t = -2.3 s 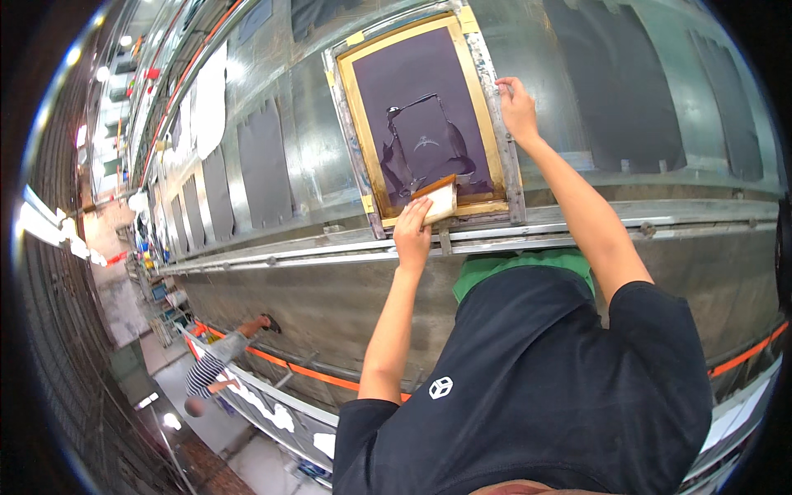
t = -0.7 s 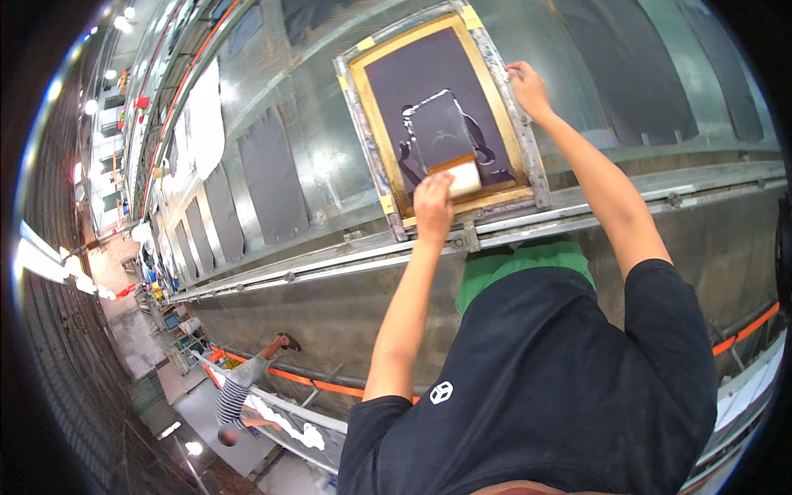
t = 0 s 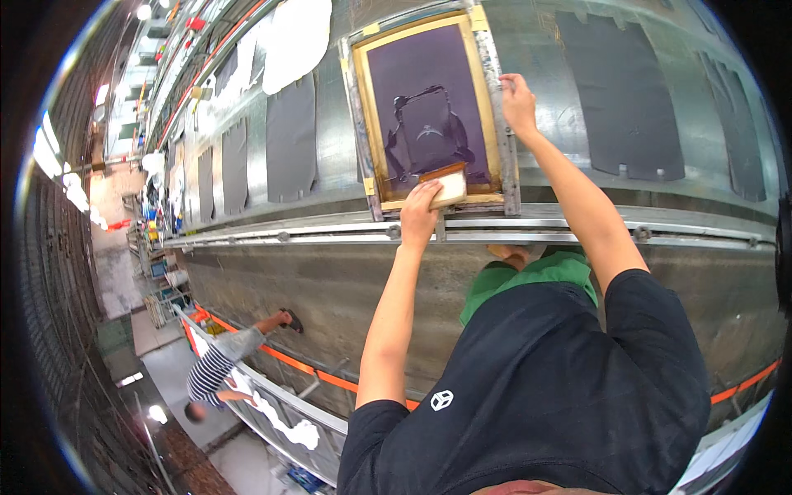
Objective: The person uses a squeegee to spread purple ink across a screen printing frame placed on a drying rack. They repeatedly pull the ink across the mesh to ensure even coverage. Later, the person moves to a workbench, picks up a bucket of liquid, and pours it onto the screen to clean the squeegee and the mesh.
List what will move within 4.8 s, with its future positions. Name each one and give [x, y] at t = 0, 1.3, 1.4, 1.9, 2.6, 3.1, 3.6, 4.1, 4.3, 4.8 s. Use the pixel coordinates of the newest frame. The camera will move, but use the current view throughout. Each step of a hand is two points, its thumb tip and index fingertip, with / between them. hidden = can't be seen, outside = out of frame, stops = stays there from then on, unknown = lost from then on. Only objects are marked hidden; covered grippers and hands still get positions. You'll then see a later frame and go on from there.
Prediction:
purple mesh screen printing frame with yellow border: [427, 111] [412, 127] [412, 126] [415, 124] [308, 149] [312, 154] [311, 154] [313, 154] [318, 153] [257, 171]
wooden squeegee with orange blade: [444, 187] [412, 164] [404, 134] [416, 183] [318, 202] [305, 191] [305, 196] [307, 169] [308, 197] [266, 213]
left hand: [432, 206]/[440, 185] [398, 172]/[406, 159] [393, 146]/[399, 133] [404, 193]/[415, 179] [316, 217]/[314, 201] [300, 200]/[303, 190] [298, 202]/[302, 191] [299, 178]/[303, 169] [303, 204]/[306, 195] [266, 224]/[262, 212]
right hand: [505, 80]/[502, 76] [490, 101]/[491, 99] [487, 101]/[488, 99] [491, 94]/[491, 91] [355, 121]/[359, 119] [355, 126]/[359, 124] [355, 127]/[359, 124] [357, 127]/[360, 124] [361, 120]/[364, 117] [281, 145]/[285, 142]

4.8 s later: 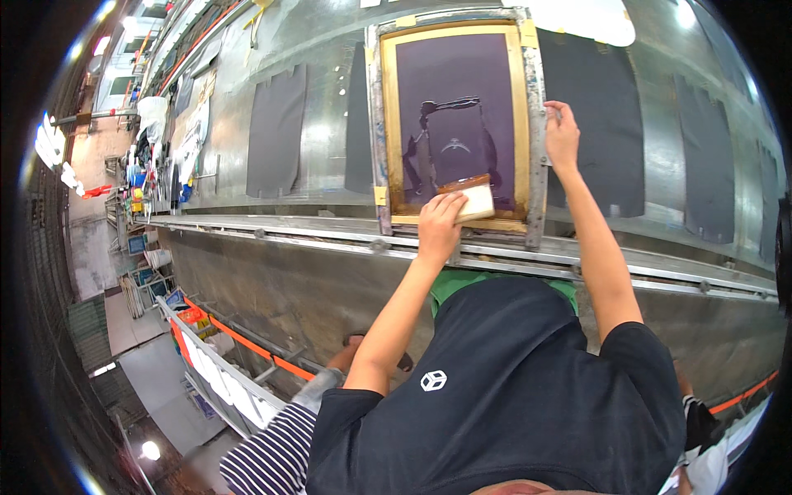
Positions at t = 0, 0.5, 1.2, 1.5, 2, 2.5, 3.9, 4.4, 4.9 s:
purple mesh screen printing frame with yellow border: [457, 121] [407, 127] [408, 128] [410, 130] [395, 121] [287, 139] stops
wooden squeegee with orange blade: [468, 200] [401, 216] [400, 175] [402, 127] [395, 196] [291, 198] [286, 133] [285, 193] [269, 206]
left hand: [458, 220]/[466, 198] [385, 225]/[398, 211] [384, 181]/[395, 169] [388, 138]/[396, 127] [382, 212]/[387, 194] [285, 210]/[287, 195] [276, 138]/[282, 129] [272, 203]/[279, 192] [261, 215]/[266, 199]
right hand: [553, 107]/[551, 104] [491, 113]/[491, 109] [492, 114]/[492, 111] [489, 112]/[488, 109] [472, 86]/[474, 81] [339, 118]/[341, 116] [339, 119]/[343, 116] [338, 120]/[342, 117] [308, 131]/[317, 124]

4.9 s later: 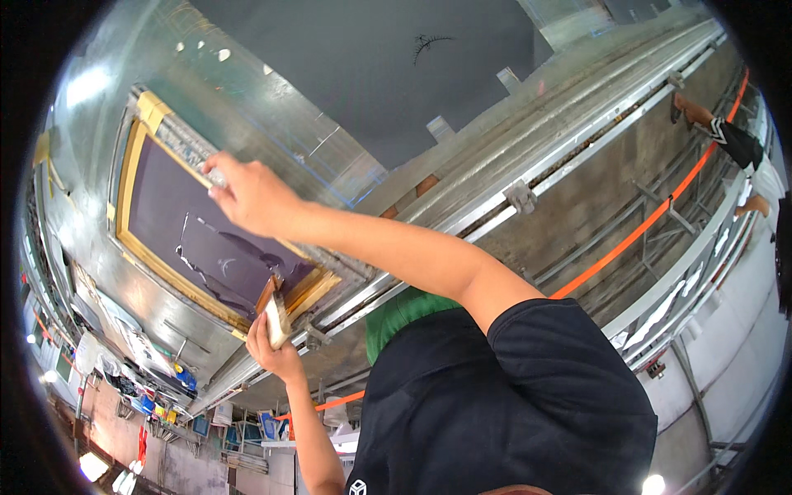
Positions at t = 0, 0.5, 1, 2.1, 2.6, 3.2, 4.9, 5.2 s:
purple mesh screen printing frame with yellow border: [210, 235] [194, 196] [183, 182] [218, 216] [220, 196] [176, 281] [271, 440] [258, 435]
wooden squeegee with orange blade: [275, 314] [272, 333] [267, 340] [234, 250] [264, 270] [230, 324] [298, 432] [284, 434]
left hand: [279, 332]/[264, 314] [275, 334]/[262, 326] [269, 337]/[258, 327] [224, 268]/[224, 244] [273, 284]/[259, 272] [231, 334]/[231, 317] [302, 437]/[302, 431] [286, 439]/[287, 432]
right hand: [215, 192]/[214, 170] [213, 215]/[208, 186] [213, 212]/[207, 187] [248, 127]/[241, 106] [245, 102]/[239, 89] [159, 169]/[150, 153] [245, 435]/[243, 435] [237, 429]/[236, 430]

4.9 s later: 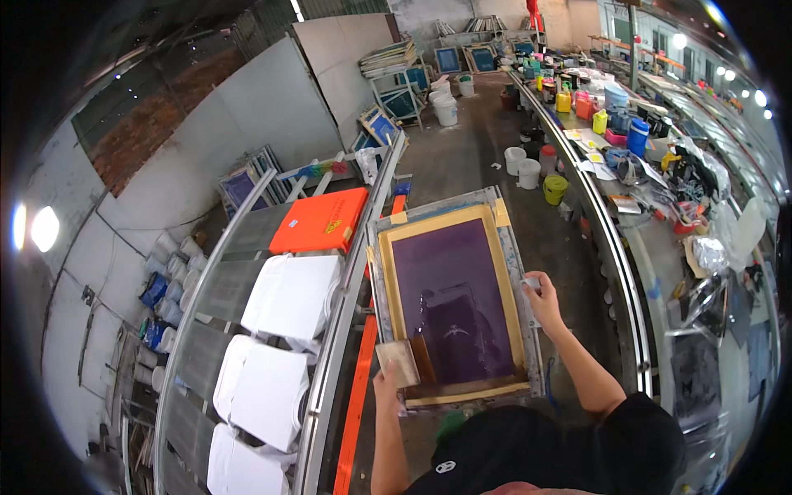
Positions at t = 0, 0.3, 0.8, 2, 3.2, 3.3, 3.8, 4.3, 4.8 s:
purple mesh screen printing frame with yellow border: [453, 301] [464, 240] [458, 166] [452, 97] [461, 73] [462, 74] [459, 64] [466, 60] [473, 57]
wooden squeegee with orange blade: [403, 363] [410, 282] [419, 206] [425, 116] [442, 86] [442, 85] [442, 73] [448, 68] [456, 65]
left hand: [390, 362]/[396, 364] [401, 273]/[403, 281] [413, 197]/[413, 206] [420, 109]/[421, 119] [439, 81]/[439, 89] [439, 80]/[439, 88] [439, 69]/[439, 75] [446, 64]/[447, 69] [455, 61]/[455, 66]
right hand: [526, 289]/[528, 281] [524, 246]/[523, 239] [501, 163]/[500, 161] [472, 93]/[473, 95] [479, 73]/[478, 73] [479, 72]/[478, 73] [474, 65]/[474, 66] [480, 62]/[480, 63] [484, 57]/[484, 57]

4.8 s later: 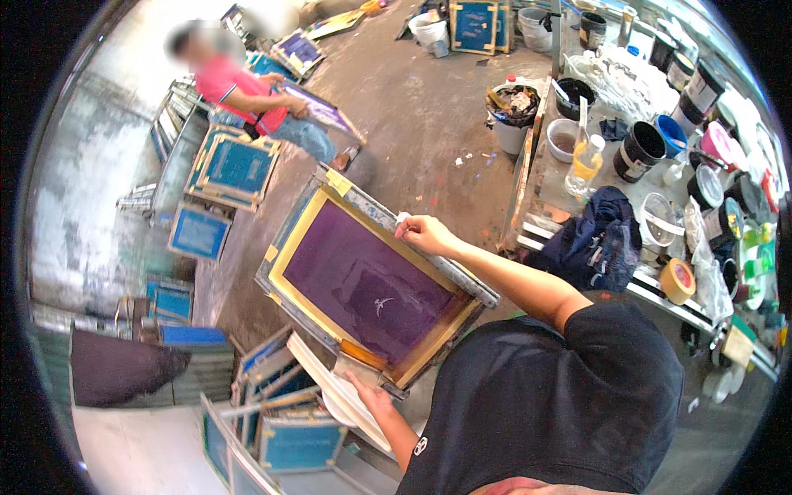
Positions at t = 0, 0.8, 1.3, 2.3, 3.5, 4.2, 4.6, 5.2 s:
purple mesh screen printing frame with yellow border: [371, 285] [443, 133] [466, 121] [494, 135] [487, 119] stops
wooden squeegee with orange blade: [359, 366] [389, 149] [425, 113] [462, 121] [462, 108] [486, 109] [506, 121] [445, 156]
left hand: [346, 370]/[351, 363] [383, 141]/[393, 154] [419, 102]/[424, 115] [458, 107]/[463, 125] [455, 115]/[455, 112] [480, 116]/[480, 113] [495, 124]/[504, 119] [431, 156]/[447, 152]
right hand: [406, 234]/[400, 232] [504, 149]/[502, 146] [514, 158]/[515, 156] [357, 32]/[366, 32] [403, 274]/[408, 281] [437, 243]/[440, 247] [445, 232]/[447, 236] [447, 226]/[449, 230]

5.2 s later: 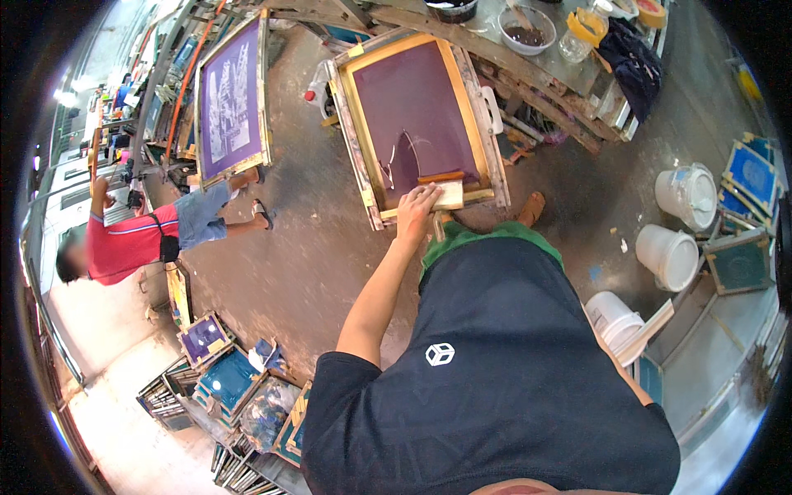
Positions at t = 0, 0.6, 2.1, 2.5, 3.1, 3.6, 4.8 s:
wooden squeegee with orange blade: [442, 193] [407, 150] [389, 142] [385, 128] [403, 201] [397, 179] [393, 176]
left hand: [434, 212]/[439, 189] [393, 168]/[399, 150] [377, 163]/[380, 144] [373, 143]/[376, 127] [390, 219]/[392, 199] [405, 194]/[395, 188] [389, 197]/[384, 179]
right hand: [552, 212]/[544, 211] [551, 206]/[543, 207] [559, 229]/[547, 229] [562, 263]/[549, 262] [567, 269]/[552, 270] [575, 274]/[560, 275] [567, 275]/[552, 278]

